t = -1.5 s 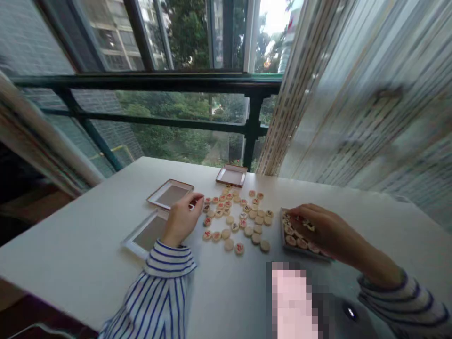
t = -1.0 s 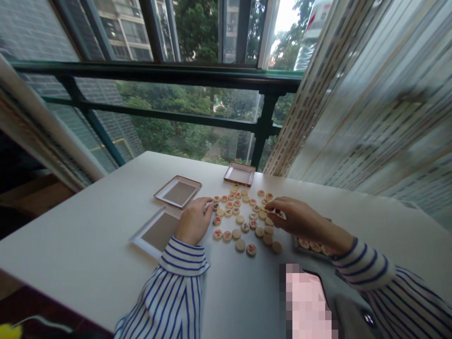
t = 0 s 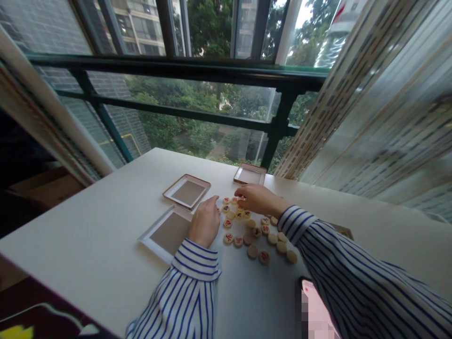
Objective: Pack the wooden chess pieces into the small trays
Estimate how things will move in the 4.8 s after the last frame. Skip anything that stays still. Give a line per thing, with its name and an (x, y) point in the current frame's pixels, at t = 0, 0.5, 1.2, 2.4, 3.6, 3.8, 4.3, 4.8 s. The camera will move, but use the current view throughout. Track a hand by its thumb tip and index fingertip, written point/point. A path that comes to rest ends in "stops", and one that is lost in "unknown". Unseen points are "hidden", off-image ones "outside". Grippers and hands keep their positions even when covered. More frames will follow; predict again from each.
round wooden chess piece: (226, 201) (225, 200) (233, 196) (310, 228) (358, 231) (358, 232) (356, 232) (353, 233)
left hand: (216, 206)/(219, 196) (215, 206)/(219, 196) (219, 200)/(221, 192) (309, 225)/(306, 220) (362, 230)/(356, 228) (362, 232)/(353, 228) (361, 231)/(350, 230) (352, 229)/(348, 229)
right hand: (239, 202)/(236, 199) (231, 201)/(225, 199) (235, 200)/(230, 191) (315, 236)/(309, 224) (363, 239)/(353, 227) (361, 240)/(350, 229) stops

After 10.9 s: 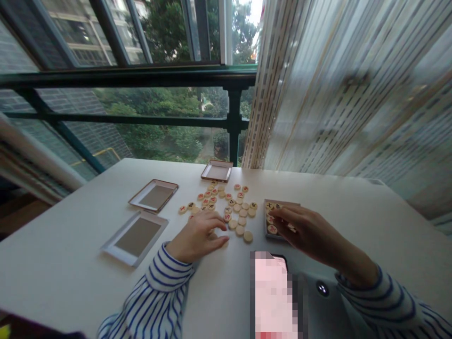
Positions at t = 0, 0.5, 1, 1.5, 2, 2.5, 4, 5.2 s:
round wooden chess piece with red character: hidden (223, 241) (224, 239) (229, 227) (241, 209) (263, 194) (285, 206) (291, 207)
left hand: (228, 238)/(228, 233) (225, 248)/(228, 235) (226, 244)/(227, 235) (230, 233)/(232, 223) (248, 214)/(243, 203) (268, 201)/(266, 191) (286, 203)/(284, 205) (271, 202)/(268, 197)
right hand: (278, 223)/(271, 220) (265, 245)/(259, 243) (265, 244)/(259, 243) (267, 242)/(261, 241) (276, 227)/(272, 229) (285, 211)/(282, 214) (288, 210)/(283, 205) (291, 210)/(289, 206)

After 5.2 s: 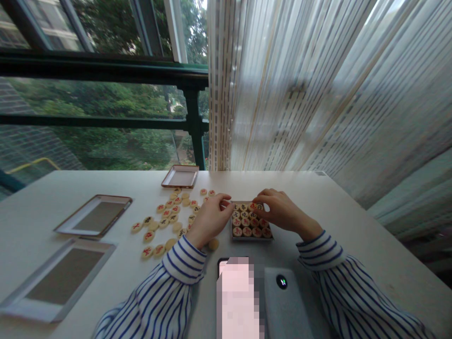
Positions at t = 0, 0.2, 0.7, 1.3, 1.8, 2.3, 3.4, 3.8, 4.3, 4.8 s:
left hand: (234, 204)/(232, 199) (232, 208)/(230, 202) (232, 209)/(230, 202) (232, 210)/(230, 203) (232, 210)/(230, 203) (233, 210)/(230, 204) (235, 212)/(232, 206) (235, 212)/(232, 206) (230, 207)/(227, 200) (192, 187)/(193, 183)
right hand: (253, 209)/(252, 205) (254, 210)/(253, 207) (253, 212)/(253, 211) (254, 214)/(255, 214) (255, 212)/(253, 212) (255, 213)/(255, 214) (257, 210)/(253, 207) (257, 207)/(253, 207) (255, 204)/(251, 205) (255, 202)/(251, 202)

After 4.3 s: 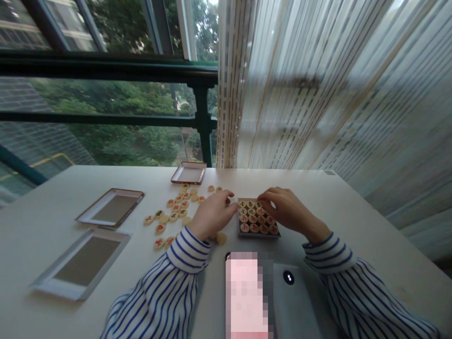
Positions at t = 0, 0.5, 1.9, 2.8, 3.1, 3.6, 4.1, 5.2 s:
left hand: (238, 203)/(235, 197) (202, 183)/(203, 179) (184, 201)/(183, 200) (185, 203)/(185, 200) (184, 202)/(184, 200) (188, 194)/(187, 187) (191, 192)/(193, 184) (231, 194)/(231, 180)
right hand: (262, 201)/(258, 202) (263, 199)/(259, 199) (200, 190)/(200, 194) (200, 197)/(200, 200) (201, 198)/(200, 201) (207, 194)/(207, 198) (224, 194)/(222, 196) (256, 191)/(252, 195)

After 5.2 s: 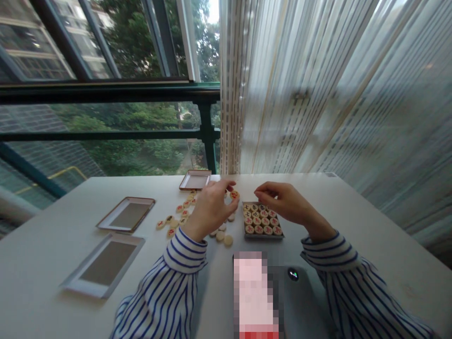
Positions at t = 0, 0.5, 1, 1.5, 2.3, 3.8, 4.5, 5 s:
round wooden chess piece with red character: (234, 195) (246, 198) (249, 198) (250, 198) (251, 195) (249, 195) (249, 194) (251, 198)
left hand: (236, 197)/(235, 185) (249, 199)/(249, 187) (250, 200)/(253, 189) (251, 201)/(250, 190) (250, 197)/(250, 193) (248, 195)/(248, 193) (248, 194)/(249, 193) (249, 196)/(249, 196)
right hand: (258, 194)/(255, 198) (257, 193)/(255, 195) (254, 197)/(252, 196) (254, 197)/(253, 196) (254, 194)/(252, 193) (251, 200)/(249, 194) stops

